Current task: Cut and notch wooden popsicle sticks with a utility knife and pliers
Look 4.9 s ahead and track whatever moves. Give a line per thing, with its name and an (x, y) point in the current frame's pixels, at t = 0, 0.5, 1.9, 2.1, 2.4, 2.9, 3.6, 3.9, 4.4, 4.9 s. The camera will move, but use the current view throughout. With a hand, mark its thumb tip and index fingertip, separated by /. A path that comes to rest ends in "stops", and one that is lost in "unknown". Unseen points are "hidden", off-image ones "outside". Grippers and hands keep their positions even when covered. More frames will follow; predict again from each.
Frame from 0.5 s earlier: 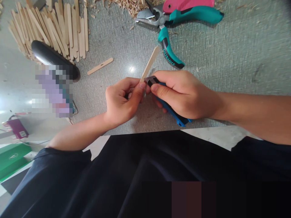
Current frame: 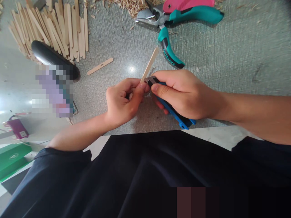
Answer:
wooden popsicle stick: (148, 68) (149, 75) (150, 66) (151, 63) (152, 61) (151, 61) (156, 63) stops
blue and black utility knife: (170, 104) (178, 112) (175, 103) (176, 100) (178, 96) (174, 96) (174, 92) stops
left hand: (148, 82)/(148, 90) (149, 88)/(148, 97) (148, 81)/(144, 88) (148, 80)/(145, 88) (147, 80)/(145, 87) (149, 74)/(145, 85) (154, 78)/(148, 89) (155, 80)/(148, 89) (154, 75)/(147, 86) (156, 79)/(147, 88)
right hand: (147, 88)/(156, 97) (146, 92)/(162, 103) (145, 87)/(158, 99) (148, 85)/(155, 97) (148, 87)/(155, 96) (147, 84)/(154, 94) (150, 83)/(165, 92) (153, 85)/(167, 98) (151, 82)/(164, 95) (150, 85)/(165, 98)

